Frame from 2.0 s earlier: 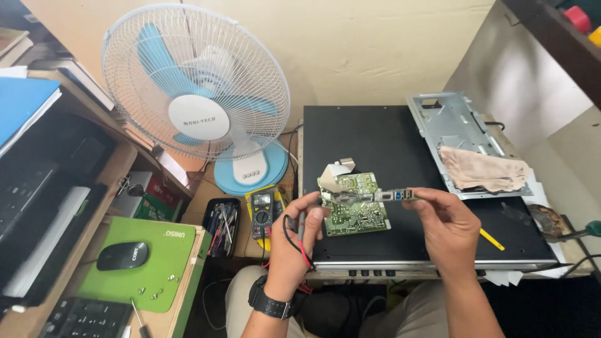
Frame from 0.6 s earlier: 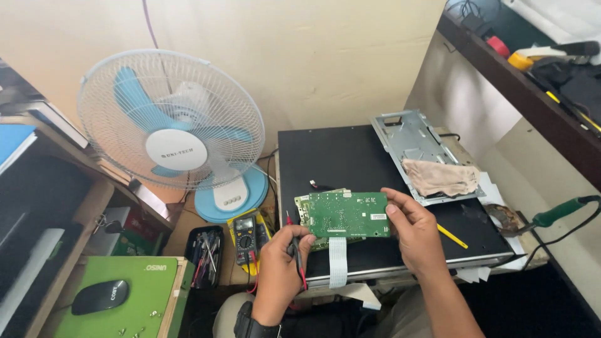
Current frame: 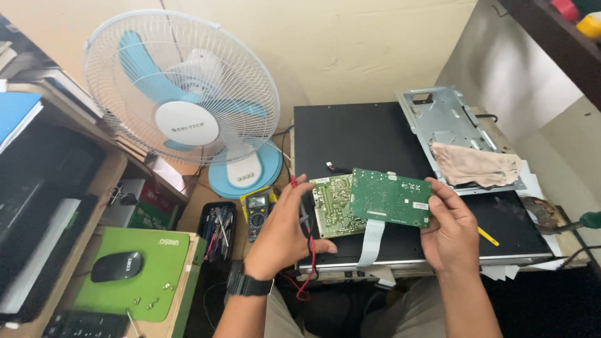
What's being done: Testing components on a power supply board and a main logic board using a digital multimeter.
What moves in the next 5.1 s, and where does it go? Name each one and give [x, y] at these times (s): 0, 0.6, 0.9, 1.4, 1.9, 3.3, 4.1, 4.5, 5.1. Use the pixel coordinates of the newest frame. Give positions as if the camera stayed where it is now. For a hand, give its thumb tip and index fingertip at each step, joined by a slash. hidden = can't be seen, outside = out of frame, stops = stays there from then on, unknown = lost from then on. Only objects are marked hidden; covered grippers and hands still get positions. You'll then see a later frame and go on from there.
dark green logic board with ribbon cable: [391, 198] [386, 201] [379, 206] [374, 208] [371, 216] stops
light green power supply board: [341, 206] [347, 175] [351, 165] stops
red and black multimeter probes: [302, 212] [314, 170] [311, 163] [311, 225] [318, 227] [325, 227] stops
left hand: [336, 253]/[315, 187] [335, 215]/[324, 150] [334, 203]/[320, 142] [348, 249]/[320, 188] [344, 247]/[331, 198] [329, 244]/[335, 202] stops
right hand: [431, 200]/[430, 182] [430, 201]/[428, 184] [423, 203]/[421, 184] [417, 201]/[412, 183] [413, 207]/[407, 189] stops

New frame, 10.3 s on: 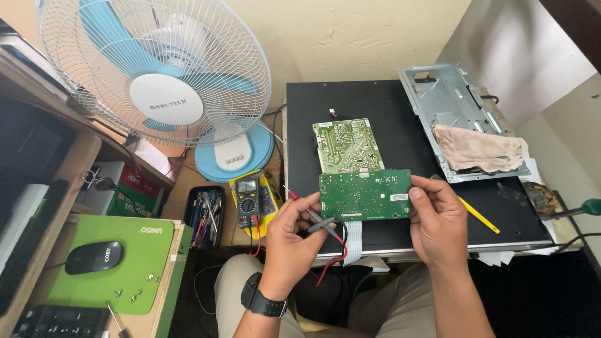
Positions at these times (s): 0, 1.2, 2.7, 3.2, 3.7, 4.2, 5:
left hand: [329, 226]/[321, 196] [327, 215]/[318, 217] [326, 214]/[317, 217] [325, 215]/[317, 217] [326, 214]/[317, 218] [325, 215]/[316, 218] [318, 223]/[322, 213]

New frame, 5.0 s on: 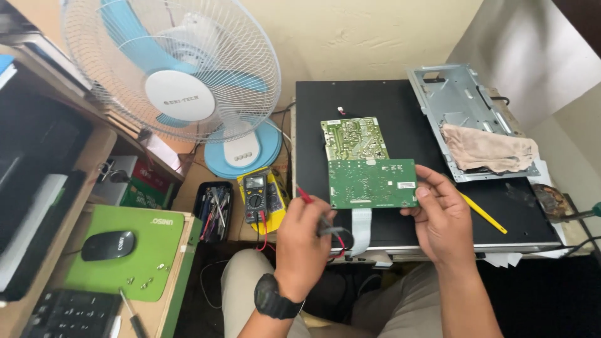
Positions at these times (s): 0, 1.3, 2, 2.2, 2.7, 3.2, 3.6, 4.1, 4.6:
dark green logic board with ribbon cable: [372, 184] [376, 206] [341, 228] [337, 222] [354, 217] [361, 203] [363, 202] [360, 202] [358, 201]
red and black multimeter probes: [325, 223] [409, 215] [307, 224] [302, 229] [293, 226] [265, 219] [312, 206] stops
left hand: [325, 219]/[329, 209] [405, 229]/[421, 203] [336, 273]/[326, 189] [330, 265]/[318, 186] [316, 263]/[304, 184] [294, 234]/[277, 190] [334, 235]/[327, 184] [334, 230]/[324, 190] [332, 229]/[321, 192]
right hand: [418, 188]/[415, 169] [431, 222]/[430, 202] [392, 257]/[394, 205] [358, 277]/[375, 203] [388, 254]/[390, 193] [393, 233]/[386, 177] [394, 229]/[386, 174] [391, 223]/[381, 179] [388, 223]/[380, 180]

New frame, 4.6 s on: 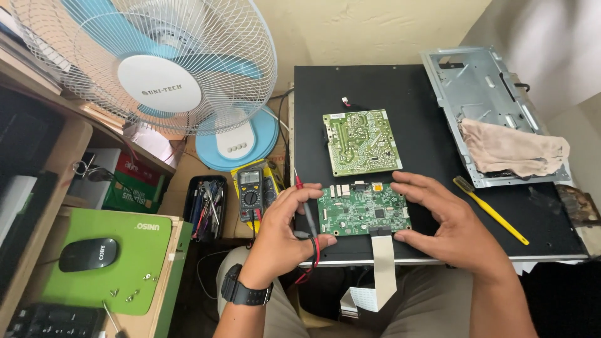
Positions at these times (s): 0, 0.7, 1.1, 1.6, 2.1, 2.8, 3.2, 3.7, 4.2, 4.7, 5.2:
red and black multimeter probes: [307, 212] [307, 212] [307, 212] [307, 212] [307, 212] [307, 212] [309, 211] [307, 215] [252, 289] [253, 312] outside
left hand: [334, 239]/[322, 198] [331, 237]/[321, 198] [332, 236]/[320, 199] [331, 236]/[320, 198] [332, 236]/[320, 199] [332, 237]/[321, 199] [331, 240]/[326, 193] [327, 255]/[322, 191] [252, 293]/[250, 280] outside [278, 331]/[269, 324]
right hand: [395, 233]/[389, 186] [396, 232]/[388, 187] [395, 232]/[388, 187] [395, 233]/[389, 187] [395, 232]/[389, 188] [396, 232]/[389, 188] [397, 233]/[385, 189] [395, 236]/[386, 191] [406, 219]/[399, 188] [408, 205]/[405, 176] [419, 219]/[417, 224]

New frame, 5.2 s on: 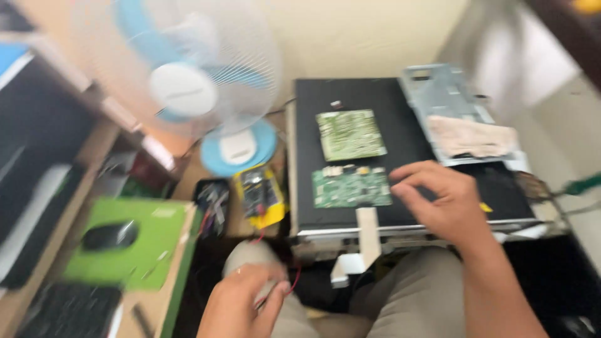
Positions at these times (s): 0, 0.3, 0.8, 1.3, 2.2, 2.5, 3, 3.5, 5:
red and black multimeter probes: [264, 298] [283, 297] [315, 297] [348, 296] hidden hidden hidden hidden hidden
left hand: [285, 289]/[276, 284] [355, 279]/[336, 281] unknown
right hand: [398, 185]/[397, 190] [393, 178]/[386, 174] [390, 182]/[390, 182] [389, 182]/[386, 178] [380, 187]/[377, 172] [381, 187]/[376, 172] [381, 188]/[377, 175] [381, 189]/[375, 176] [390, 186]/[381, 165]

